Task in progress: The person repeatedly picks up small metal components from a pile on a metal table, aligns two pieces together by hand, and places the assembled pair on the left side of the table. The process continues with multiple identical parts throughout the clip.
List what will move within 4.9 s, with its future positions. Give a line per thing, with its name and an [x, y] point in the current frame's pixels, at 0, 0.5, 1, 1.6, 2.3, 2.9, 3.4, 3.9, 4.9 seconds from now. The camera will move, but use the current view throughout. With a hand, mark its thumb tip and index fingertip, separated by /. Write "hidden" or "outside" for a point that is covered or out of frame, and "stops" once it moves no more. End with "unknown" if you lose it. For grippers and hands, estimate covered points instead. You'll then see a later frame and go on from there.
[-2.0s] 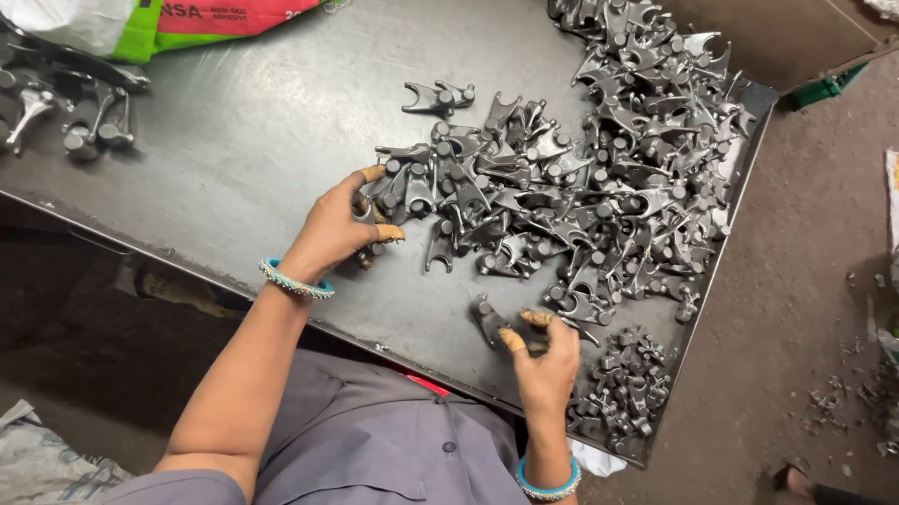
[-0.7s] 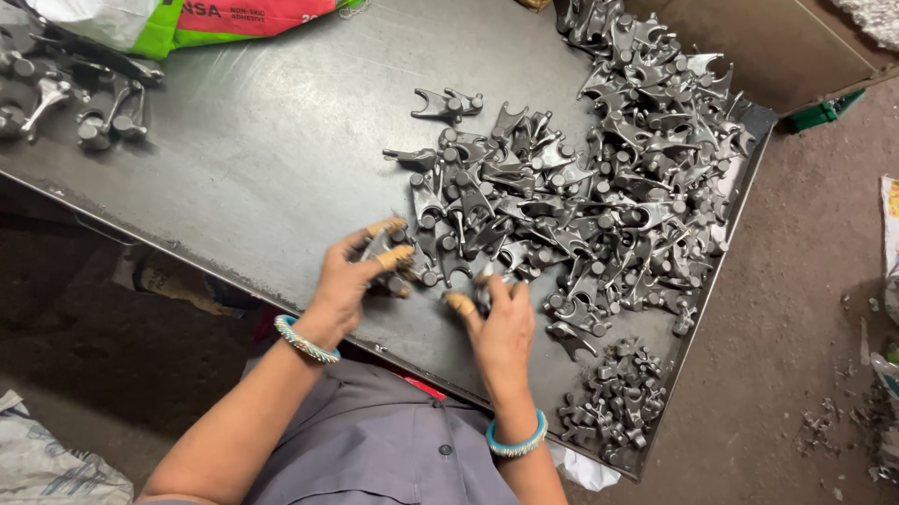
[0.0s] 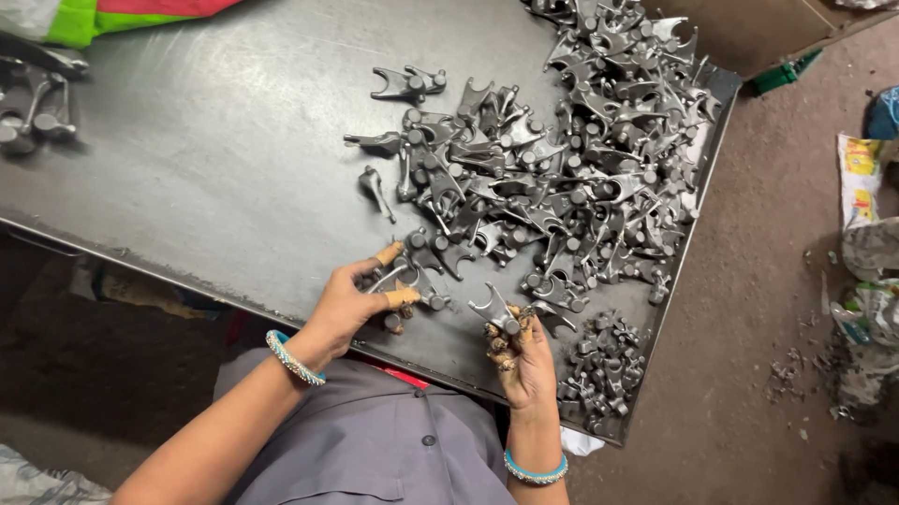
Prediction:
metal shift fork: [393, 285] [394, 300] [363, 311] [324, 268] [353, 265] [389, 299] [93, 145] hidden hidden
metal shift fork: [497, 311] [448, 302] [377, 328] [342, 297] [370, 293] [395, 323] [93, 170] hidden hidden
metal shift fork: hidden hidden hidden [442, 280] [484, 320] [424, 310] [123, 151] hidden hidden
metal shift fork: hidden hidden hidden hidden hidden hidden [406, 254] [430, 285] [365, 278]
left hand: [409, 296]/[406, 250] [410, 291]/[422, 273] [367, 285]/[398, 281] [331, 258]/[358, 241] [364, 257]/[391, 235] [405, 281]/[431, 276] [12, 113]/[89, 94] [307, 222]/[311, 189] [357, 259]/[376, 252]
right hand: [524, 317]/[513, 308] [482, 302]/[477, 298] [429, 303]/[430, 277] [450, 305]/[444, 271] [469, 339]/[491, 305] [449, 317]/[456, 297] [395, 258]/[415, 235] [415, 291]/[431, 276] [406, 336]/[423, 312]

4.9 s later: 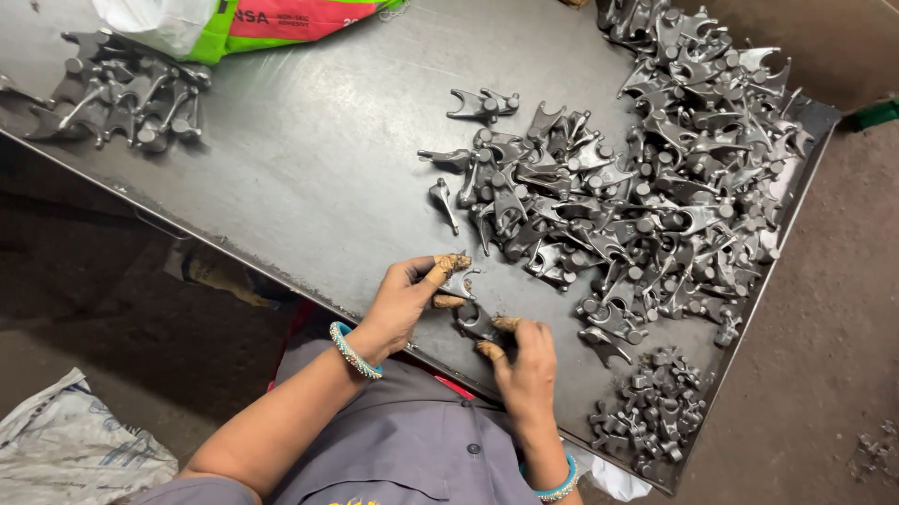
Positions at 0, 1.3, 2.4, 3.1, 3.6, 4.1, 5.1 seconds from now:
metal shift fork: [454, 285] [420, 297] [167, 111] hidden hidden hidden hidden
metal shift fork: [476, 323] [499, 301] hidden hidden hidden hidden hidden
small metal shift fork: [500, 101] [500, 101] [500, 101] [500, 101] [500, 101] [500, 101] outside
metal shift fork: [472, 105] [472, 105] [472, 105] [482, 108] [493, 121] hidden hidden
pile of metal shift forks: [541, 194] [541, 194] [541, 194] [541, 194] [541, 194] [530, 236] [520, 227]
left hand: [449, 267]/[465, 262] [426, 255]/[449, 275] [133, 127]/[205, 114] [500, 137]/[504, 95] [514, 158]/[511, 122] [513, 228]/[504, 196] outside
right hand: [485, 344]/[504, 324] [487, 314]/[504, 291] [464, 414]/[461, 374] unknown

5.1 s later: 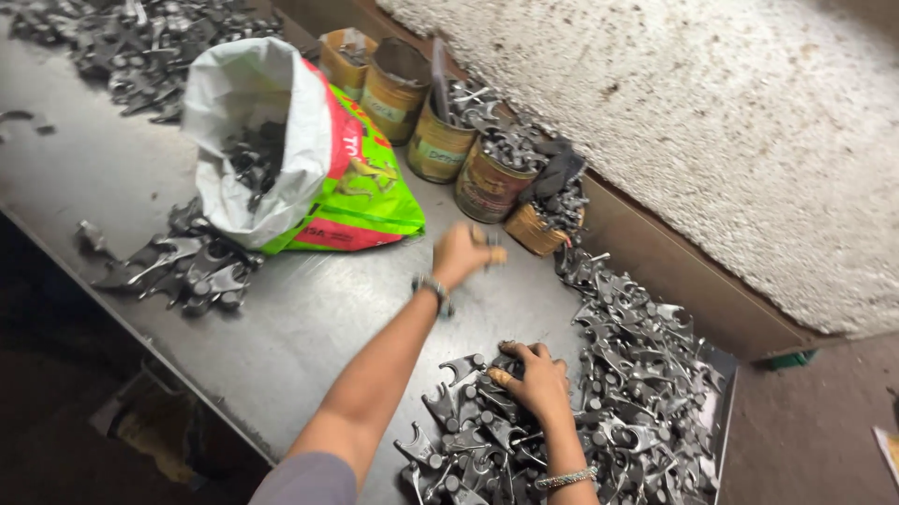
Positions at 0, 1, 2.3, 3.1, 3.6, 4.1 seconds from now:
pile of metal shift forks: [485, 428] [484, 456] [500, 411] stops
left hand: [516, 252]/[484, 241] outside/[432, 456] [456, 501]/[451, 456] outside outside outside
right hand: [489, 376]/[504, 347] outside/[509, 492] outside outside outside outside

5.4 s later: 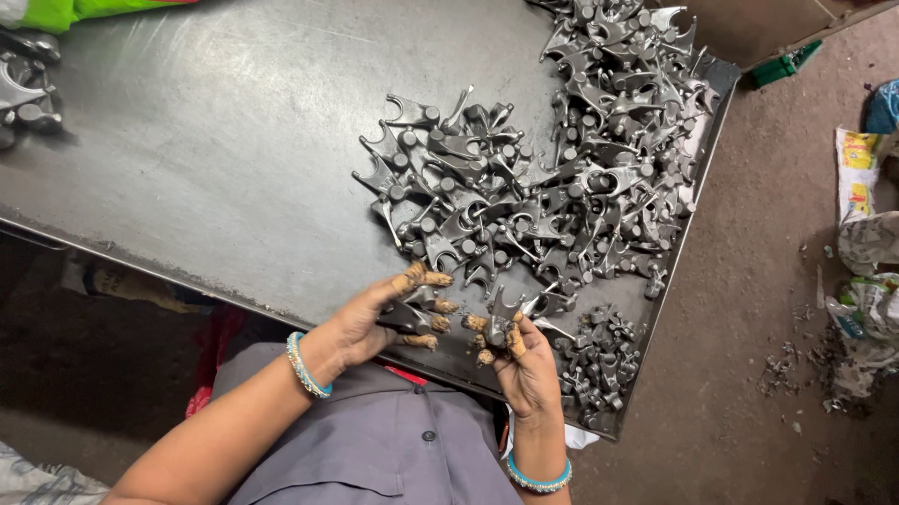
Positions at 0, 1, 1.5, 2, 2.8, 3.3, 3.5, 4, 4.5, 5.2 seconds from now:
metal shift fork: [403, 317] [376, 302] [381, 310] [380, 310] [408, 327] [188, 140] outside hidden hidden hidden
metal shift fork: [416, 302] [388, 300] [393, 308] [393, 313] [419, 329] [192, 128] outside hidden hidden hidden
metal shift fork: [504, 317] [397, 292] [406, 301] [405, 308] [428, 331] [191, 118] outside hidden hidden hidden
metal shift fork: hidden [470, 321] [475, 346] [480, 350] [447, 304] [175, 104] outside hidden hidden hidden
metal shift fork: hidden hidden hidden hidden hidden hidden hidden [485, 255] [486, 271] [488, 298]
left hand: [417, 269]/[450, 276] [385, 256]/[420, 254] [398, 266]/[427, 258] [401, 277]/[430, 266] [427, 295]/[447, 288] [152, 104]/[157, 87] outside outside [13, 41]/[13, 10] [311, 198]/[297, 172]
right hand: [512, 329]/[503, 313] [493, 334]/[497, 298] [503, 325]/[508, 305] [474, 366]/[492, 330] [464, 295]/[478, 272] [466, 263]/[491, 224] [459, 266]/[479, 219] [464, 270]/[485, 230] [468, 256]/[482, 224] [504, 313]/[517, 283]

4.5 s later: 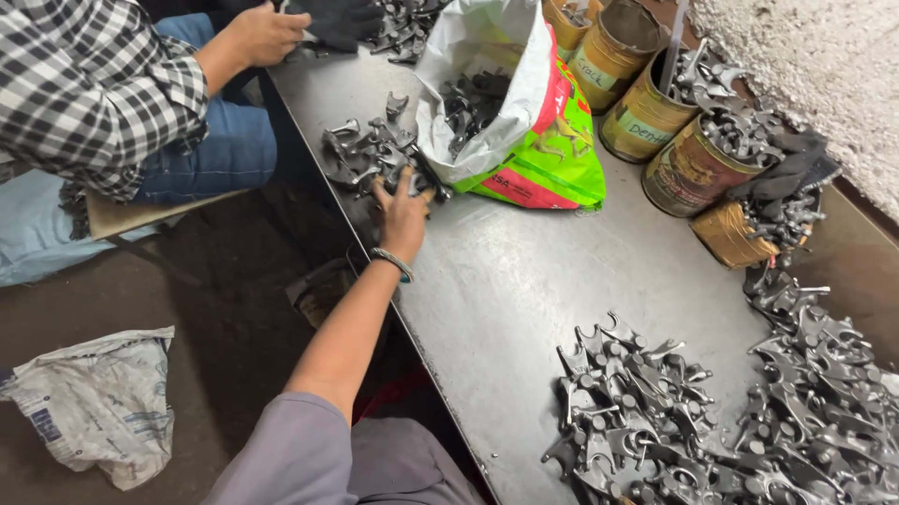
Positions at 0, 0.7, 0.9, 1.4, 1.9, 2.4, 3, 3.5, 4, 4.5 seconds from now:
metal shift fork: outside outside outside [523, 459] [534, 459] [525, 492] [520, 496] outside [537, 490] [528, 489]
metal shift fork: hidden outside outside [571, 487] outside [541, 494] [533, 492] outside [547, 485] [541, 488]
metal shift fork: hidden hidden hidden hidden hidden [599, 491] outside outside [531, 466] [526, 478]
left hand: [427, 198]/[438, 187] [516, 363]/[518, 341] [566, 480]/[573, 465] [540, 429]/[547, 447] [559, 479]/[556, 471] [555, 455]/[567, 465] [549, 465]/[559, 470] [571, 470]/[589, 495] [556, 434]/[582, 461] [558, 451]/[580, 476]
right hand: [596, 496]/[625, 474] outside outside outside/[592, 494] outside outside/[622, 497] outside outside outside [596, 500]/[619, 494]

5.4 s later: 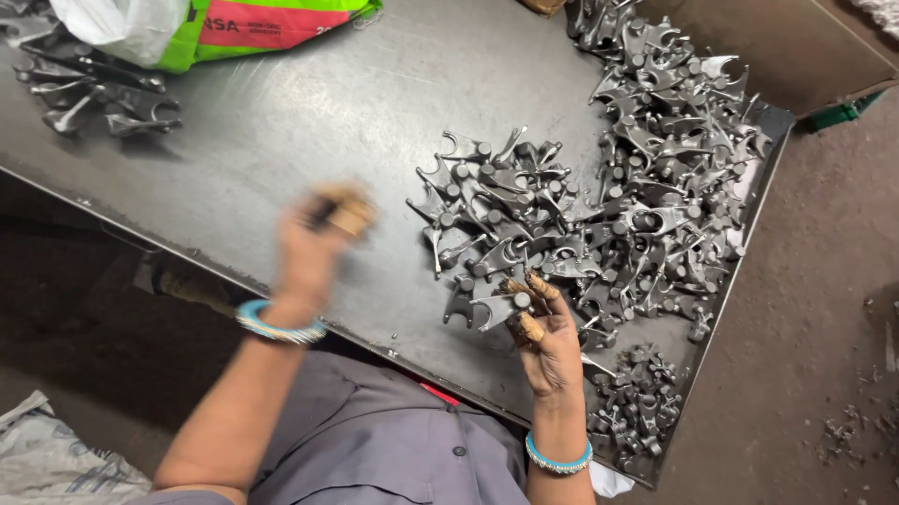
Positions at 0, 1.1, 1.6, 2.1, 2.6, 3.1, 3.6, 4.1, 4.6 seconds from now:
metal shift fork: [500, 304] [156, 145] [156, 145] [156, 145] [156, 145] hidden hidden hidden hidden
metal shift fork: [465, 302] [478, 309] [459, 317] [446, 295] [446, 294] [425, 165] outside hidden hidden
metal shift fork: hidden hidden hidden hidden hidden [457, 287] [467, 268] [514, 303] [505, 316]
metal shift fork: hidden [434, 239] [434, 239] [434, 239] [434, 239] [434, 239] [434, 239] [432, 239] [454, 276]
left hand: [359, 215]/[354, 198] [445, 287]/[458, 286] [453, 293]/[464, 290] [455, 310]/[449, 276] [454, 310]/[450, 276] [420, 150]/[423, 121] outside [422, 229]/[434, 146] [454, 290]/[456, 224]
right hand: [525, 317]/[534, 279] [483, 332]/[498, 319] [467, 337]/[477, 326] [494, 303]/[505, 288] [486, 307]/[500, 287] [439, 292]/[465, 249] [441, 283]/[456, 230] [500, 317]/[522, 282] [519, 336]/[527, 298]

